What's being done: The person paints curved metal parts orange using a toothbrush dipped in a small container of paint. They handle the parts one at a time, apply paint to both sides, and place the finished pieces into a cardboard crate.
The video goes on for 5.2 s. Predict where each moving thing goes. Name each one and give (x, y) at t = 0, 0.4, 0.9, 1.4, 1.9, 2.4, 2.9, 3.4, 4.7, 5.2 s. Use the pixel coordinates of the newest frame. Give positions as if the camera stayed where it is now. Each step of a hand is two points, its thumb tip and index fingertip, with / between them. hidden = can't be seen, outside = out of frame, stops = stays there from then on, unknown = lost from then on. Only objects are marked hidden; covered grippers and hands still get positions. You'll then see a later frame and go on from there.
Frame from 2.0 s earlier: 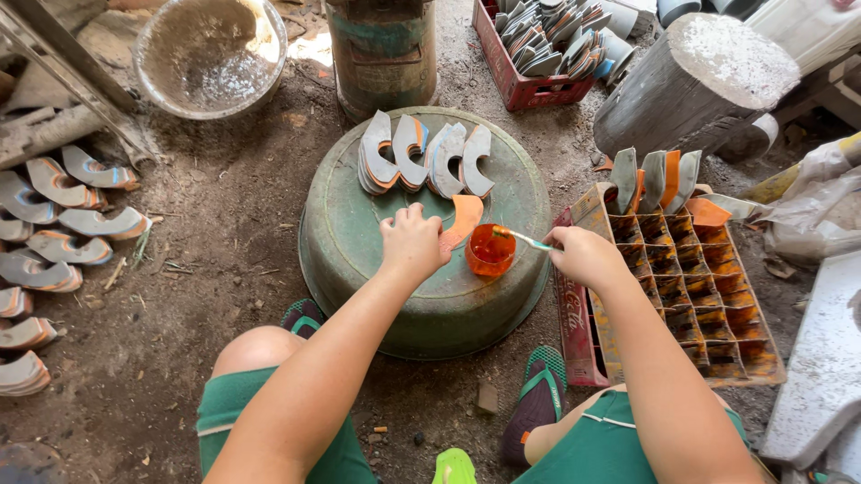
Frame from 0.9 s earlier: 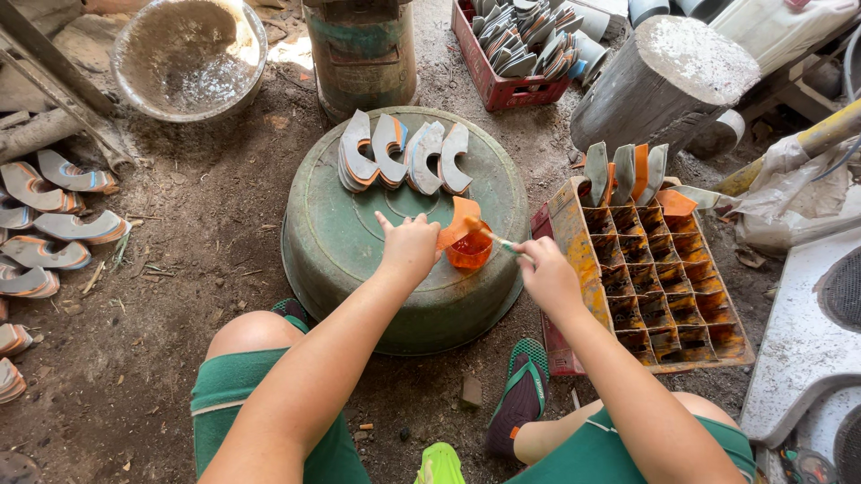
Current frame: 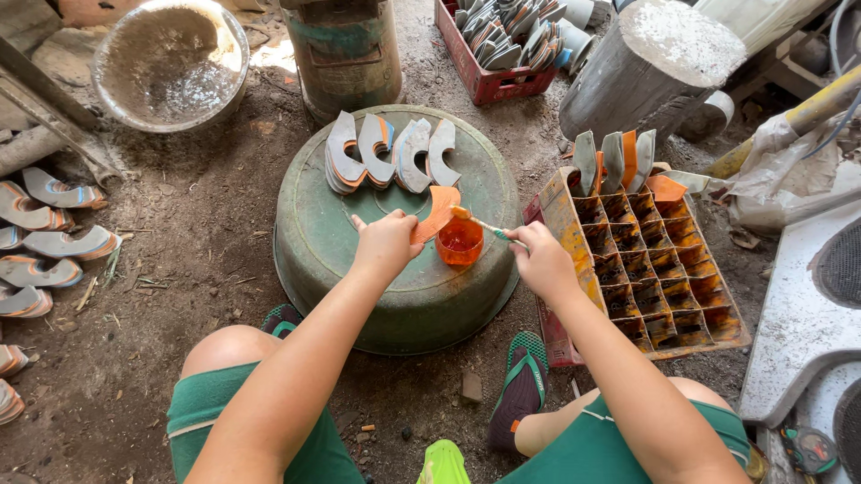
green and white toothbrush: (490, 227) (503, 222) (494, 226) (495, 230) (497, 218) (498, 222) (492, 230) (498, 234) (466, 237) (480, 210)
orange curved piece with dark spots: (437, 215) (450, 223) (455, 231) (449, 227) (457, 225) (447, 220) (442, 216) (439, 217) (433, 223) (443, 225)
left hand: (420, 248)/(410, 234) (425, 253)/(421, 236) (424, 259)/(425, 238) (414, 257)/(414, 240) (414, 255)/(417, 235) (416, 254)/(415, 233) (413, 250)/(410, 230) stops
right hand: (509, 250)/(504, 239) (521, 238)/(516, 227) (515, 239)/(510, 230) (510, 246)/(507, 238) (513, 231)/(512, 222) (512, 238)/(510, 228) (513, 242)/(511, 233) (519, 243)/(514, 233) (488, 247)/(488, 239) (496, 230)/(495, 221)

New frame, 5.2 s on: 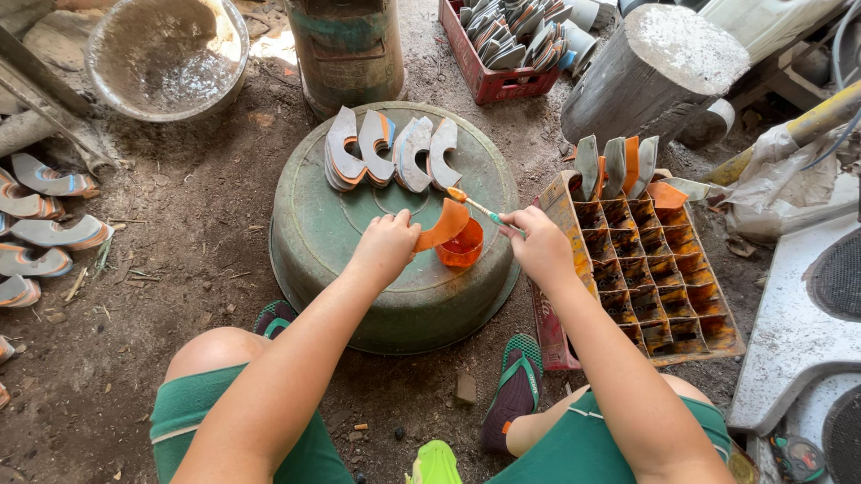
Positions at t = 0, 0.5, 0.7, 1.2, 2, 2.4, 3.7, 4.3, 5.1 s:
green and white toothbrush: (486, 211) (472, 236) (500, 212) (470, 233) (498, 229) (494, 232) (497, 236) (493, 237) (489, 238)
orange curved piece with dark spots: (447, 225) (437, 218) (426, 210) (414, 220) (422, 244) (429, 254) (440, 254) (438, 258) (431, 249)
left hand: (410, 252)/(410, 238) (409, 248)/(404, 233) (405, 246)/(396, 230) (408, 217)/(417, 219) (407, 238)/(425, 241) (413, 251)/(434, 251) (421, 250)/(447, 252) (419, 249)/(446, 254) (414, 244)/(439, 244)
right hand: (501, 232)/(501, 222) (498, 247)/(495, 241) (520, 224)/(519, 222) (493, 228)/(492, 230) (516, 246)/(518, 244) (511, 256)/(512, 246) (503, 253)/(506, 246) (498, 252)/(501, 246) (500, 259)/(504, 253)

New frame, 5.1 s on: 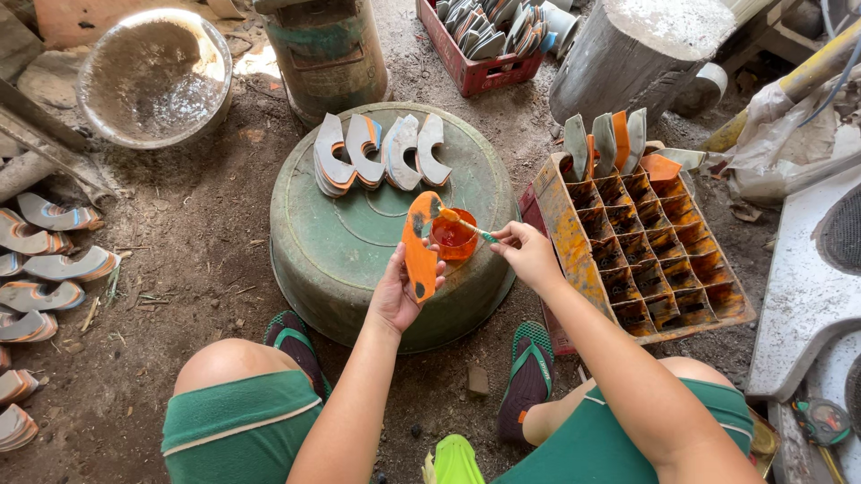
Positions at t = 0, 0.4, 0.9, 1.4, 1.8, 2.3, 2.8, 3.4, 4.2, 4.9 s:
green and white toothbrush: (476, 230) (468, 232) (466, 231) (475, 216) (479, 226) (474, 232) (466, 238) (457, 244) (459, 230) (690, 84)
orange curved piece with dark spots: (417, 247) (419, 250) (422, 251) (428, 255) (423, 252) (411, 251) (417, 252) (421, 256) (419, 247) (571, 144)
left hand: (399, 245)/(425, 242) (401, 246)/(425, 243) (403, 247)/(429, 246) (409, 251)/(435, 252) (401, 248)/(428, 247) (392, 248)/(419, 246) (395, 248)/(425, 248) (396, 247)/(427, 249) (396, 249)/(421, 245) (524, 160)/(522, 150)
right hand: (489, 250)/(493, 244) (486, 249)/(489, 241) (485, 247)/(487, 240) (489, 236)/(492, 228) (491, 242)/(494, 234) (495, 247)/(496, 240) (484, 249)/(479, 241) (485, 252)/(483, 243) (480, 247)/(482, 237) (700, 127)/(698, 123)

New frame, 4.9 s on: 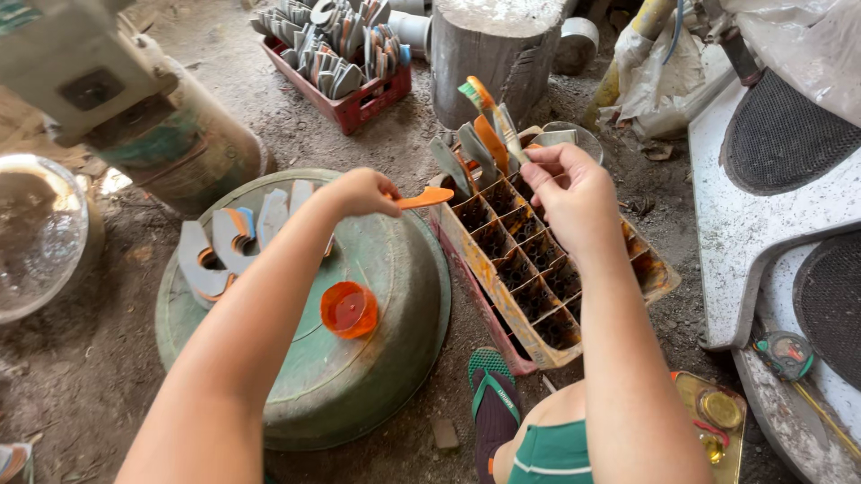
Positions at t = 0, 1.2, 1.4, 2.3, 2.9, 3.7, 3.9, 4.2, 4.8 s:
green and white toothbrush: (500, 124) (601, 71) (594, 94) (575, 92) (585, 91) (552, 107) (490, 151) (423, 282) (309, 386)
orange curved piece with dark spots: (424, 199) (503, 169) (515, 166) (498, 163) (502, 163) (125, 311) stops
left hand: (397, 217)/(397, 203) (443, 200)/(433, 123) (452, 195)/(434, 114) (430, 173)/(438, 173) (424, 171)/(443, 163) (386, 175)/(389, 138) (331, 185)/(334, 156) (266, 232)/(250, 215) (245, 270)/(235, 261)
right hand: (524, 166)/(525, 159) (515, 155)/(515, 150) (516, 152)/(517, 152) (527, 158)/(529, 156) (524, 158)/(525, 158) (512, 165)/(513, 163) (488, 195)/(490, 194) (466, 290)/(465, 283) (415, 344)/(421, 310)

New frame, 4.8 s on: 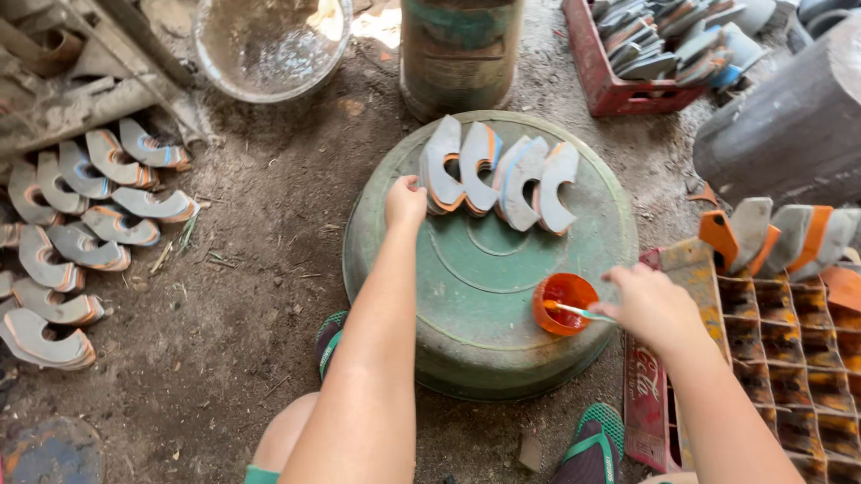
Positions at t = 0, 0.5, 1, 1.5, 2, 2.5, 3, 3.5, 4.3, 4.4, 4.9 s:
green and white toothbrush: (579, 312) (571, 246) stops
plain orange curved piece: hidden hidden (491, 192) (453, 250) (425, 249) (417, 246) stops
light gray curved piece: hidden hidden hidden (445, 256) (392, 248) (393, 212) (429, 216) (409, 212) (462, 223) (470, 224) (511, 233)
gray curved piece: hidden hidden (501, 184) (451, 256) (437, 232) (425, 200) (461, 187) (487, 189) (463, 213) (481, 220) (517, 230)
left hand: (421, 191)/(412, 180) (461, 226)/(455, 218) (445, 216)/(439, 206) (451, 257)/(452, 258) (401, 257)/(408, 257) (391, 224)/(400, 222) (426, 233)/(432, 226) (407, 222)/(419, 218) (457, 226)/(445, 198) (472, 234)/(464, 202) (500, 230)/(506, 212)
right hand: (591, 310)/(603, 280) (461, 223)/(489, 204) (494, 209)/(502, 199) (454, 266)/(449, 264) (430, 255)/(442, 252) (436, 220)/(436, 216) (467, 236)/(463, 227) (493, 229)/(490, 218) (494, 210)/(492, 207) (510, 198)/(504, 202) (539, 187)/(535, 196)

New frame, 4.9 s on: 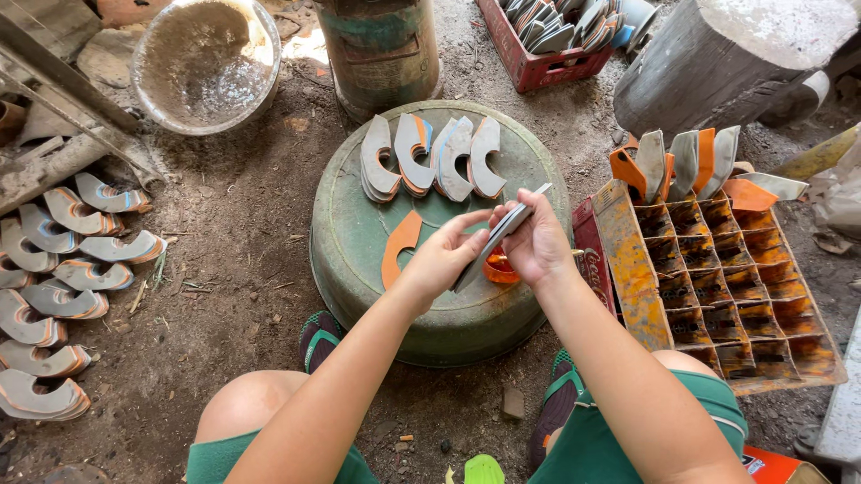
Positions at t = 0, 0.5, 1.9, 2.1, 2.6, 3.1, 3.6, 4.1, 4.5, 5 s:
green and white toothbrush: (577, 251) (577, 251) (540, 256) (526, 257) (544, 245) (560, 247) (549, 251) (549, 257) (556, 243) (539, 263)
light gray curved piece: (495, 238) (521, 219) (490, 250) (492, 253) (493, 245) (482, 244) (455, 234) (454, 231) (449, 228) (455, 233)
gray curved piece: (500, 235) (523, 219) hidden hidden hidden hidden hidden hidden hidden hidden
left hand: (485, 236)/(489, 216) (498, 259)/(504, 244) (476, 284)/(467, 265) (478, 286)/(471, 262) (478, 280)/(469, 259) (465, 275)/(461, 250) (443, 267)/(436, 250) (445, 265)/(438, 253) (440, 260)/(435, 248) (449, 266)/(439, 248)
right hand: (524, 192)/(520, 200) (531, 187)/(516, 182) (553, 265)/(563, 245) (545, 259)/(547, 253) (573, 247)/(566, 245) (580, 255)/(580, 250) (577, 271)/(574, 259) (570, 276)/(563, 268) (574, 284)/(571, 271) (557, 284)/(551, 279)

